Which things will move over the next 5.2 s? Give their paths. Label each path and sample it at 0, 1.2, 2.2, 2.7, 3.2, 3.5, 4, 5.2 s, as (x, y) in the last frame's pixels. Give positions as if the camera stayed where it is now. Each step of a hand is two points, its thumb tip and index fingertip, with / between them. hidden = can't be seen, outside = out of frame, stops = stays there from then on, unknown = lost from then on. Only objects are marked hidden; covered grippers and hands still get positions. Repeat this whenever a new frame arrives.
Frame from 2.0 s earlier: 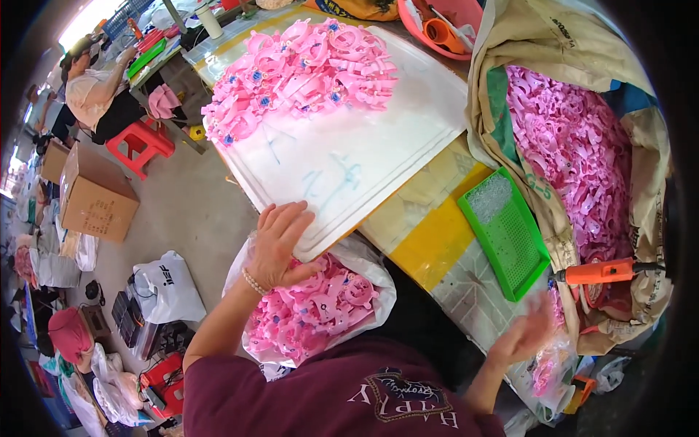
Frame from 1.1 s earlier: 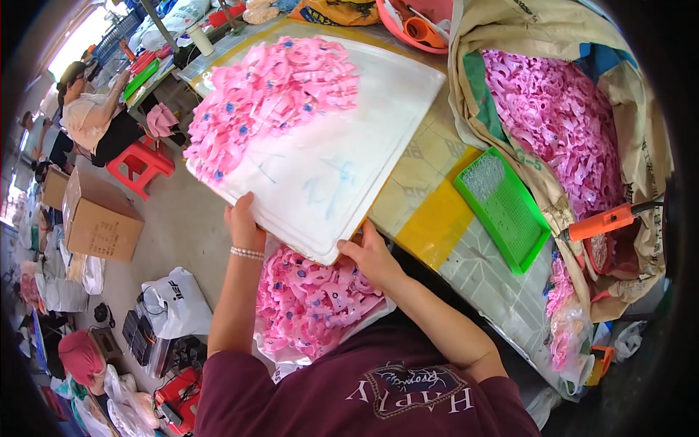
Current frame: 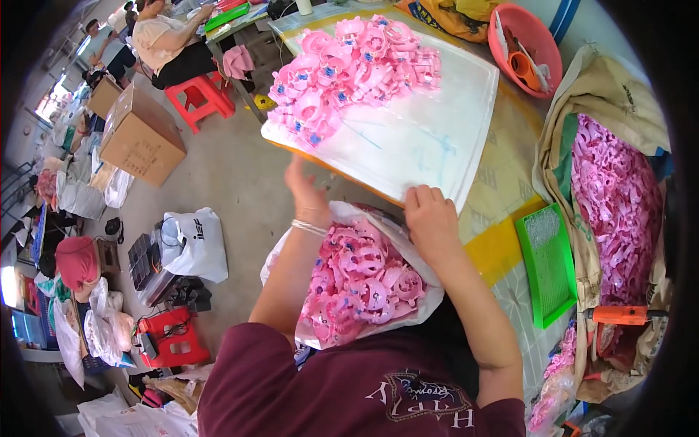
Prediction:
white rectangular tray: (382, 109) (450, 154) (463, 173) (461, 171) (453, 169) (462, 187) (444, 239) (444, 239)
left hand: (296, 154)/(298, 161) (380, 229)/(393, 227) (403, 243)/(408, 234) (409, 250)/(414, 237) (417, 258)/(420, 247) (417, 263)/(420, 259) (374, 275)/(377, 261) (293, 227)/(293, 229)
right hand: (414, 211)/(415, 196) (477, 224)/(476, 207) (459, 237)/(480, 214) (468, 231)/(483, 215) (473, 242)/(493, 214) (482, 254)/(511, 221) (427, 296)/(444, 282) (395, 322)/(387, 315)

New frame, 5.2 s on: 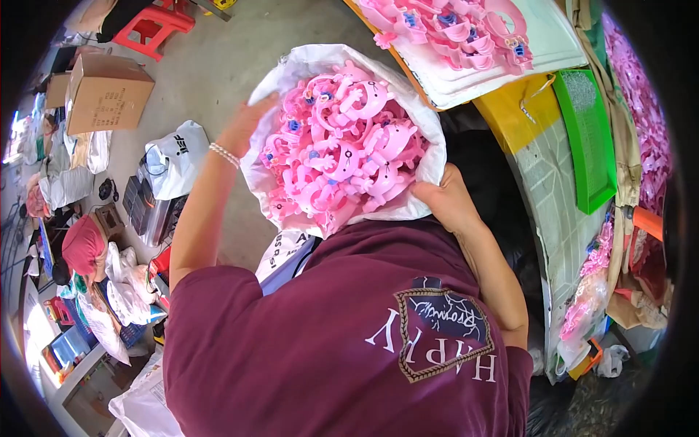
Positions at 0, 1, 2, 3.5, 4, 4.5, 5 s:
white sack of pink toys: (344, 142) (284, 140) (293, 135) (299, 105) (316, 117) (327, 117) (336, 120)
left hand: (271, 93)/(275, 100) (206, 103)/(205, 103) (176, 92)/(185, 88) (243, 148)/(264, 146) (276, 162)/(287, 160) (291, 206)/(287, 228) (328, 218)/(329, 209)
right hand: (415, 187)/(403, 178) (361, 126)/(362, 116) (385, 122)/(379, 122) (325, 54)/(340, 49) (399, 162)/(422, 114) (420, 149)/(425, 149) (421, 166)/(428, 151)

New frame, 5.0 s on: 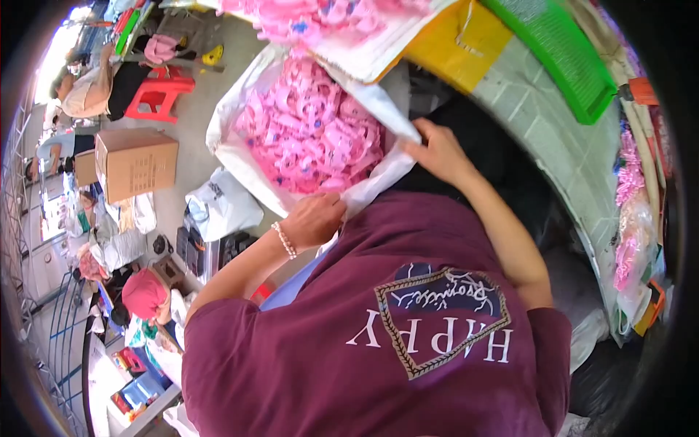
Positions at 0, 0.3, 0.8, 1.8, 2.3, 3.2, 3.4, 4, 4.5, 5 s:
orange electric screwdriver: hidden hidden hidden hidden hidden hidden hidden (637, 99) hidden (651, 144)
pink bunny-shaped toy shell: outside outside outside (459, 13) (504, 61) (535, 66) (533, 66) (539, 66) stops
left hand: (338, 218)/(337, 210) (365, 162)/(360, 136) (429, 67)/(418, 43) (445, 50)/(447, 31) (493, 60)/(502, 51) (533, 93)/(528, 65) (534, 94)/(526, 65) (539, 103)/(528, 69) (542, 107)/(531, 75) (545, 106)/(534, 75)
right hand: (404, 145)/(412, 130) (447, 173)/(447, 146) (464, 85)/(465, 53) (473, 58)/(492, 37) unknown

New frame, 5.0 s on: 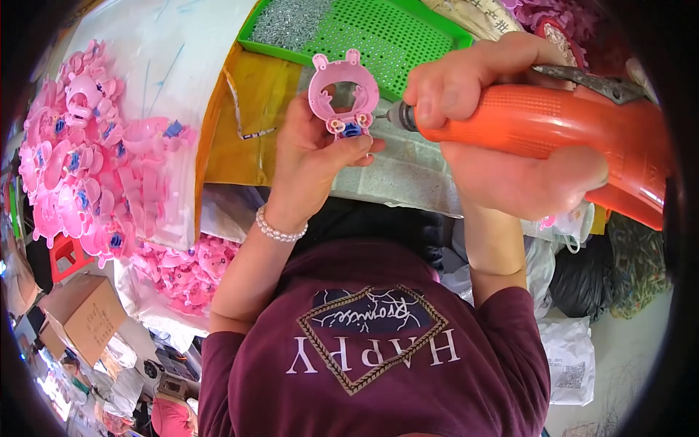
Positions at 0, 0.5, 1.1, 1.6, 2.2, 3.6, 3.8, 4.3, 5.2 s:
orange electric screwdriver: (546, 129) (531, 123) (541, 119) (510, 47) (509, 49) (509, 131) (501, 141) (552, 154) (533, 144)
pink bunny-shaped toy shell: (344, 101) (348, 98) (337, 98) (344, 100) (350, 102) (356, 104) (350, 103) (360, 120) hidden
left hand: (368, 139)/(345, 98) (372, 138)/(344, 96) (366, 138)/(343, 95) (367, 136)/(344, 98) (369, 139)/(346, 99) (372, 134)/(357, 104) (368, 132)/(355, 105) (365, 155)/(337, 118) (109, 253)/(86, 248)
right hand: (627, 223)/(506, 82) (571, 167)/(425, 73) (607, 141)/(487, 54) (493, 23)/(470, 11) (490, 23)/(472, 11) (557, 177)/(432, 70) (518, 191)/(410, 93) (608, 208)/(557, 94) (542, 163)/(491, 70)

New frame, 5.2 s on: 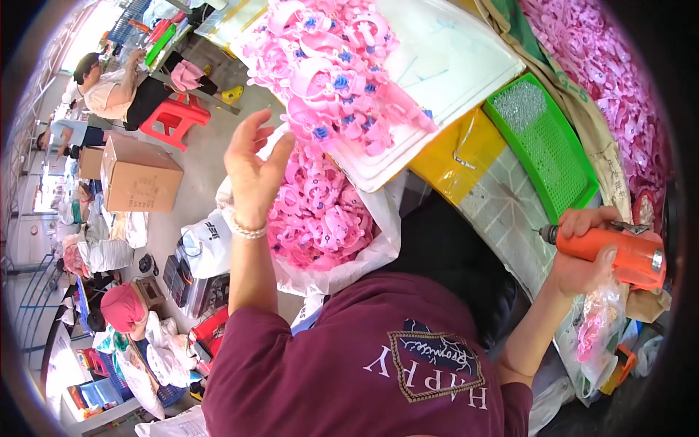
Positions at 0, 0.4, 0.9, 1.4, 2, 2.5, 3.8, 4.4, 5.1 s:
orange electric screwdriver: (609, 251) (608, 246) (606, 242) (605, 244) (603, 244) (604, 249) (628, 207) (640, 228) (625, 180)
pink bunny-shaped toy shell: hidden hidden hidden hidden (276, 12) (316, 5) (570, 186) (525, 191) (521, 189)
left hand: (289, 136)/(270, 114) (247, 79)/(237, 64) (294, 43)/(290, 29) (275, 14)/(266, 17) (264, 3)/(257, 2) outside (564, 228)/(562, 185) (530, 212)/(530, 196) (527, 208)/(518, 190)
right hand: (612, 255)/(604, 203) (606, 247)/(602, 203) (603, 241)/(595, 201) (602, 244)/(594, 206) (596, 243)/(591, 208) (595, 242)/(593, 214) (586, 188)/(600, 190) (635, 216)/(621, 199) (620, 161)/(605, 152)

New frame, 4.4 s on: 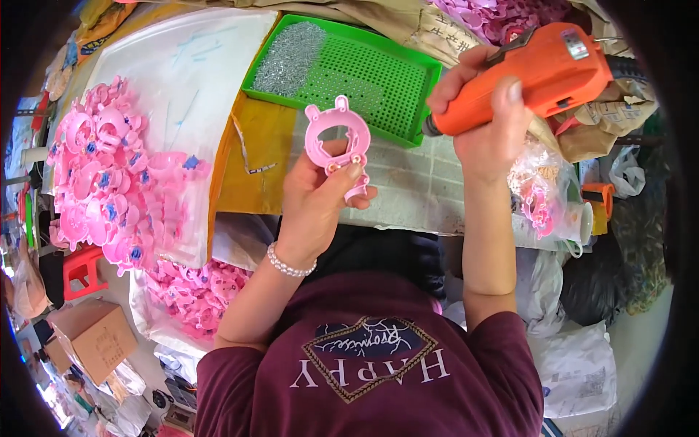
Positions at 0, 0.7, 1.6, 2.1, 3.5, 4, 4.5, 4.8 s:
orange electric screwdriver: (519, 82) (462, 36) (458, 37) (488, 59) (452, 128) (484, 60) (471, 57) (471, 56)
right hand: (497, 75)/(465, 64) (438, 21)/(417, 26) (438, 16)/(425, 18) (534, 54)/(449, 22) (461, 133)/(392, 106) (462, 42)/(441, 39) (446, 42)/(428, 40) (442, 41)/(430, 40)

